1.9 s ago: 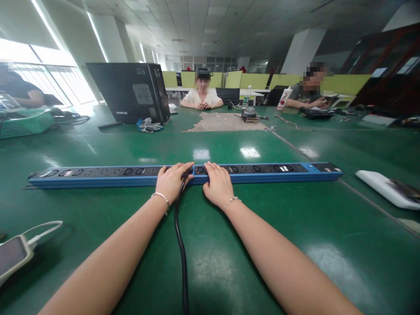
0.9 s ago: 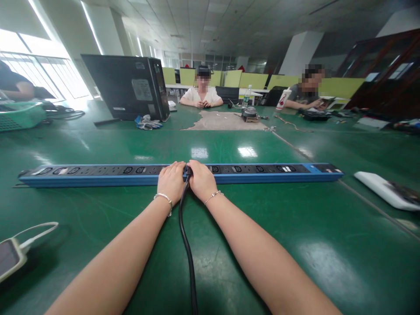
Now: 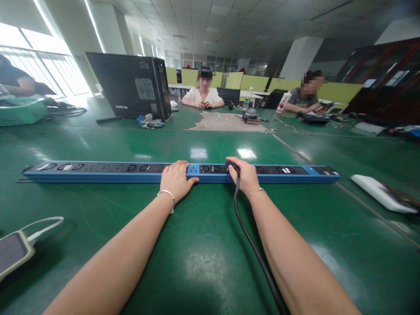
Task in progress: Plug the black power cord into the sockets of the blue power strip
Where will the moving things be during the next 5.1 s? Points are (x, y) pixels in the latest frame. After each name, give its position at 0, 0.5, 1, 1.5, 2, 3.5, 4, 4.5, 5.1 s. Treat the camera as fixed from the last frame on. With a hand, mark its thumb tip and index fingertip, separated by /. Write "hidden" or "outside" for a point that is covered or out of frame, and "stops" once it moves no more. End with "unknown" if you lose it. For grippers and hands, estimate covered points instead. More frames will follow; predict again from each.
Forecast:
black power cord with plug: (244, 229) (235, 231) (236, 230) (294, 233) (291, 234) (326, 239) (324, 242) (337, 241) (338, 242)
right hand: (230, 167)/(225, 160) (227, 172)/(223, 164) (230, 167)/(224, 160) (279, 166)/(276, 160) (275, 167)/(272, 161) (309, 167)/(307, 165) (303, 169)/(303, 165) (326, 165)/(323, 164) (316, 168)/(314, 166)

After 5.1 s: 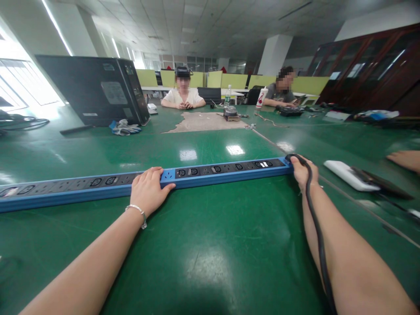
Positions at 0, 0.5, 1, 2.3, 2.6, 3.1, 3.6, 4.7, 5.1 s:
black power cord with plug: (318, 227) (314, 229) hidden (312, 228) (310, 229) (310, 230) (290, 229) (270, 231) (270, 227)

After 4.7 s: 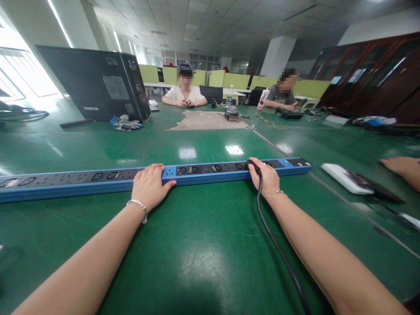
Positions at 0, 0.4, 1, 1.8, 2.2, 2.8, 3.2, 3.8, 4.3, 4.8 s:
black power cord with plug: (267, 229) (267, 226) (237, 228) (220, 230) (216, 226) (216, 225) (215, 221) (184, 220) (156, 229) (161, 232)
left hand: (174, 180)/(165, 168) (174, 180)/(165, 167) (174, 180)/(166, 167) (179, 180)/(173, 163) (207, 174)/(214, 162) (206, 170)/(213, 163) (205, 169)/(212, 165) (182, 155)/(179, 145) (169, 169)/(168, 161) (173, 172)/(173, 166)
right hand: (250, 166)/(249, 159) (248, 158)/(247, 152) (206, 162)/(207, 158) (208, 175)/(206, 160) (211, 177)/(207, 162) (212, 175)/(209, 163) (211, 173)/(209, 163) (211, 176)/(208, 163) unknown

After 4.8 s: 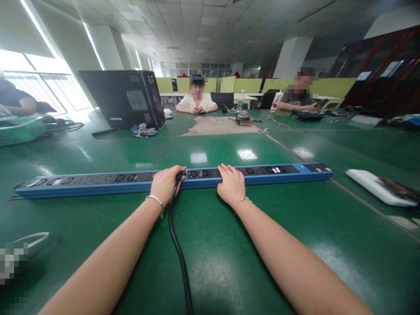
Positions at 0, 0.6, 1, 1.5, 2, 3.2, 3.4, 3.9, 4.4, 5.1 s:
black power cord with plug: (172, 233) (174, 232) (132, 235) (129, 236) (132, 234) (165, 231) (168, 232) (170, 231) (170, 228) (182, 225)
left hand: (184, 176)/(185, 170) (178, 171)/(179, 163) (141, 170)/(140, 162) (146, 178)/(146, 171) (145, 178)/(146, 170) (182, 175)/(183, 168) (184, 176)/(184, 169) (183, 177)/(185, 169) (178, 183)/(177, 168) (186, 182)/(178, 168)
right hand: (222, 182)/(218, 167) (221, 182)/(214, 169) (221, 182)/(215, 169) (221, 182)/(215, 169) (223, 182)/(217, 167) (225, 180)/(218, 169) (225, 180)/(219, 169) (190, 186)/(185, 169) (180, 177)/(175, 168) (191, 163)/(190, 156)

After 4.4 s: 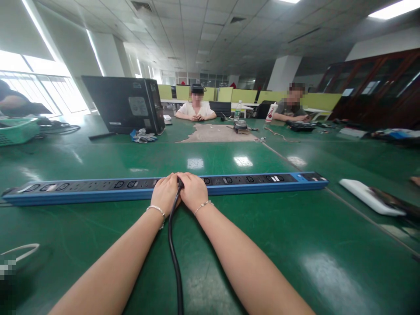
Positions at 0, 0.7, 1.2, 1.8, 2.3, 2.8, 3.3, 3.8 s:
black power cord with plug: (171, 238) (184, 235) (239, 239) (232, 239) (226, 241) (227, 243) (227, 242) (288, 242)
left hand: (179, 190)/(179, 175) (188, 189)/(180, 174) (191, 192)/(181, 175) (191, 192)/(182, 175) (191, 192)/(181, 175) (191, 191)/(188, 177) stops
right hand: (182, 184)/(177, 175) (194, 170)/(193, 163) (221, 175)/(217, 170) (216, 176)/(214, 170) (216, 179)/(213, 173) (217, 179)/(214, 173) (218, 179)/(215, 172) (266, 169)/(262, 166)

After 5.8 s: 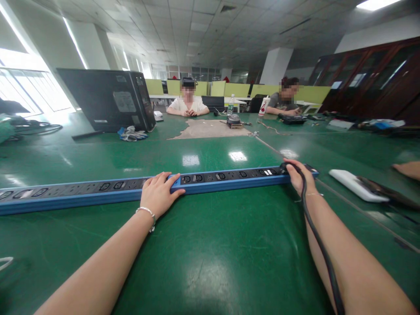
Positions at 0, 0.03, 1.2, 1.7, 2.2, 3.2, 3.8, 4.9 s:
black power cord with plug: (313, 231) (313, 231) (330, 223) (321, 227) (317, 224) (314, 225) (309, 230) (281, 228)

